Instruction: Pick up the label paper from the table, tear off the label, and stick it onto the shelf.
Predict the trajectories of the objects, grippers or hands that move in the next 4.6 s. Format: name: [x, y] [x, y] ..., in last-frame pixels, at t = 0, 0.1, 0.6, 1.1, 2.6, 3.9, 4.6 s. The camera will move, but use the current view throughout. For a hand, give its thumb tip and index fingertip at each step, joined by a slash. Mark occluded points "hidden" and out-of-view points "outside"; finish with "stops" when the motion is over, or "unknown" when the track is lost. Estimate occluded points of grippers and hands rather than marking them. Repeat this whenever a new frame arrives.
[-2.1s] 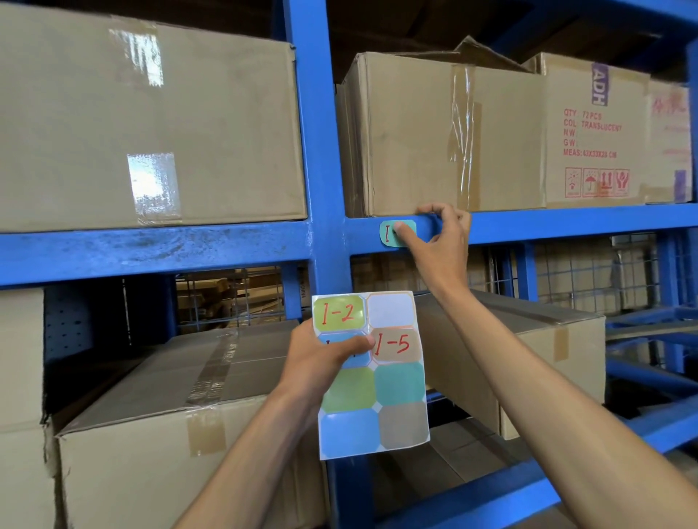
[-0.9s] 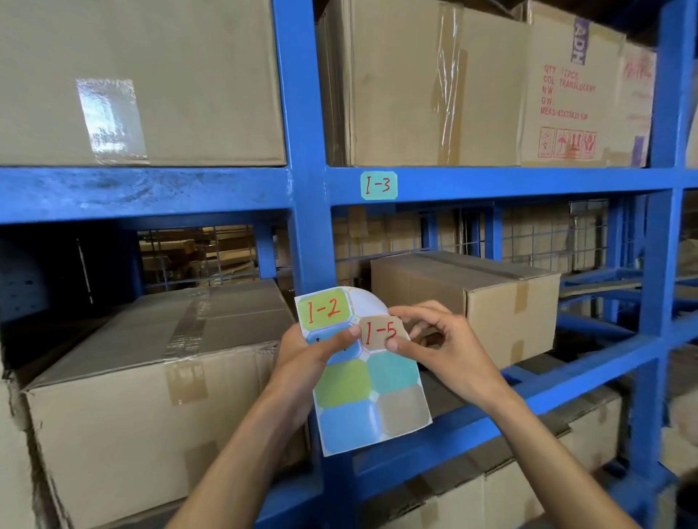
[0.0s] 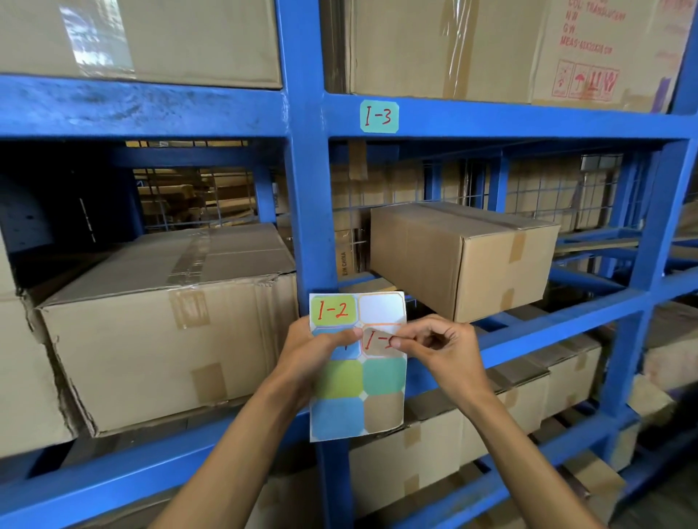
sheet of colored labels: [359, 365] [355, 365] [353, 417] [328, 457] [330, 453] [322, 467] [314, 475]
tan label marked 1-5: [383, 340] [384, 341] [429, 380] [397, 408] [383, 398] stops
blue label marked 1-4: [336, 344] [332, 345] [332, 397] [305, 447] [309, 445] [297, 457] [288, 465]
green label marked 1-2: [334, 310] [329, 312] [330, 364] [300, 413] [303, 413] [291, 422] [283, 428]
left hand: [360, 334]/[356, 322] [356, 335]/[352, 323] [356, 385]/[347, 377] [330, 434]/[320, 419] [331, 429]/[321, 417] [322, 441]/[312, 427] [312, 446]/[306, 432]
right hand: [391, 342]/[396, 334] [396, 345]/[401, 338] [429, 378]/[435, 372] [393, 405]/[399, 400] [379, 392]/[388, 389] [369, 408]/[396, 387] [365, 401]/[391, 392]

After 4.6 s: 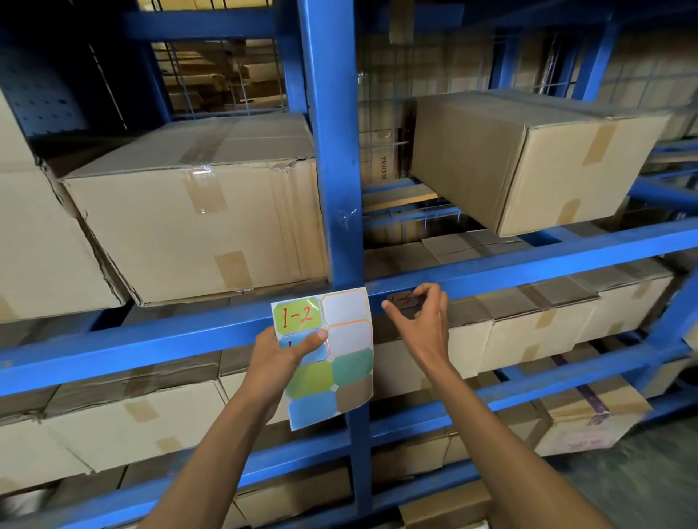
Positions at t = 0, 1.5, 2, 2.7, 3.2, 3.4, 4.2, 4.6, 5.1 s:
sheet of colored labels: [326, 358] [107, 381] [68, 421] [45, 416] [63, 430] [57, 453] [44, 455] [45, 452] [46, 448]
tan label marked 1-5: [401, 301] [380, 304] stops
blue label marked 1-4: [302, 347] [70, 391] [25, 421] [21, 414] [110, 367] [135, 361] [115, 361] stops
green label marked 1-2: [298, 315] [88, 342] [52, 375] [18, 372] [40, 397] [39, 411] [22, 416] [23, 413] [23, 409]
left hand: [325, 333]/[320, 322] [91, 348]/[110, 346] [53, 382]/[76, 375] [22, 380]/[48, 374] [44, 403]/[60, 397] [43, 415]/[55, 415] [29, 419]/[39, 417] [31, 415]/[39, 416] [31, 411]/[40, 413]
right hand: [384, 301]/[412, 296] [85, 388]/[93, 385] [39, 415]/[50, 404] [24, 418]/[25, 409] [119, 368]/[125, 368] [141, 359]/[150, 357] [126, 357]/[130, 354] stops

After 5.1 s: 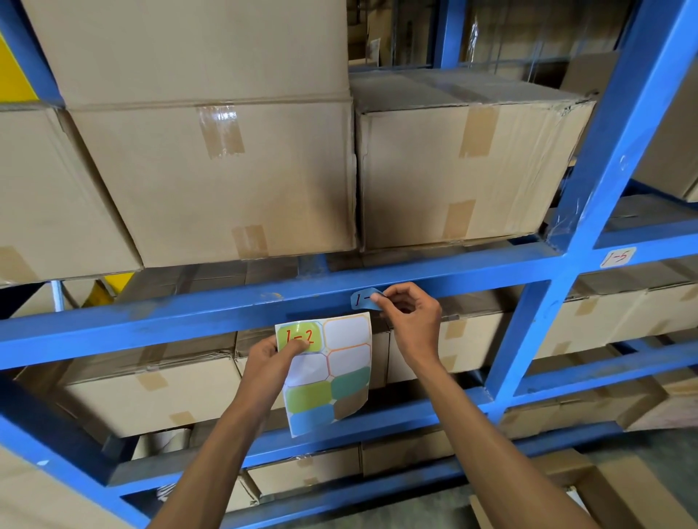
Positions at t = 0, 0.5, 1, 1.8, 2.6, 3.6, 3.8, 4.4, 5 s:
sheet of colored labels: [327, 374] [328, 372] [328, 371] [315, 376] [333, 363] [381, 305] [387, 289] [376, 234] [365, 217]
green label marked 1-2: [299, 338] [299, 336] [300, 333] [284, 339] [307, 318] [353, 255] [364, 229] [373, 158] [383, 137]
left hand: [303, 341]/[317, 342] [303, 339]/[314, 340] [305, 338]/[315, 338] [289, 343]/[300, 343] [315, 325]/[322, 322] [356, 265]/[370, 253] [361, 250]/[374, 233] [345, 174]/[381, 167] [341, 149]/[374, 166]
right hand: [373, 296]/[381, 294] [373, 290]/[385, 293] [377, 285]/[403, 290] [357, 296]/[388, 292] [357, 291]/[367, 291] [361, 251]/[376, 247] [371, 225]/[385, 212] [371, 148]/[365, 144] [372, 116]/[362, 125]

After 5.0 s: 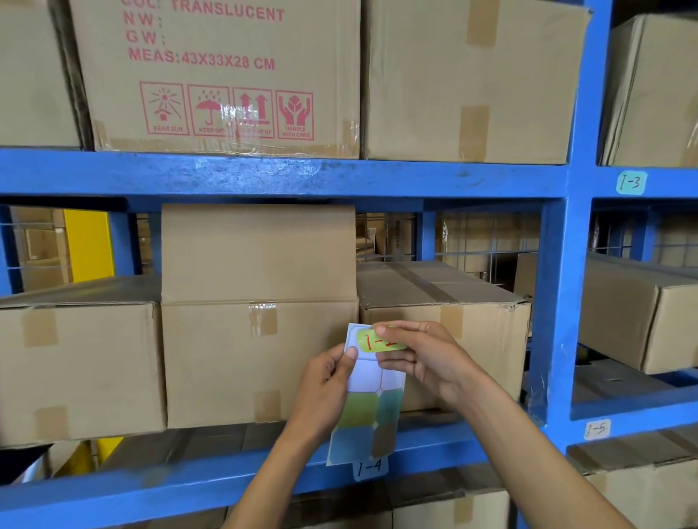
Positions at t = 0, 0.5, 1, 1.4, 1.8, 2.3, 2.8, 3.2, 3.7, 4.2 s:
sheet of colored labels: [369, 395] [345, 352] [345, 292] [343, 292] [347, 288] [343, 292] [347, 295] [346, 304] [353, 309] [416, 332]
green label marked 1-2: [381, 340] [376, 260] [376, 182] stops
left hand: [352, 344]/[374, 356] [324, 302]/[338, 310] [332, 252]/[337, 247] [330, 255]/[334, 250] [336, 251]/[340, 245] [331, 253]/[335, 245] [336, 257]/[341, 248] [334, 266]/[339, 257] [338, 268]/[344, 263] [396, 289]/[396, 281]
right hand: [374, 330]/[367, 329] [377, 256]/[377, 250] [377, 173]/[380, 173] [377, 168]/[380, 167] [374, 168]/[379, 169] [376, 166]/[402, 170] [396, 190]/[407, 177] [356, 160]/[403, 163] [384, 192]/[402, 190] [445, 299]/[449, 284]

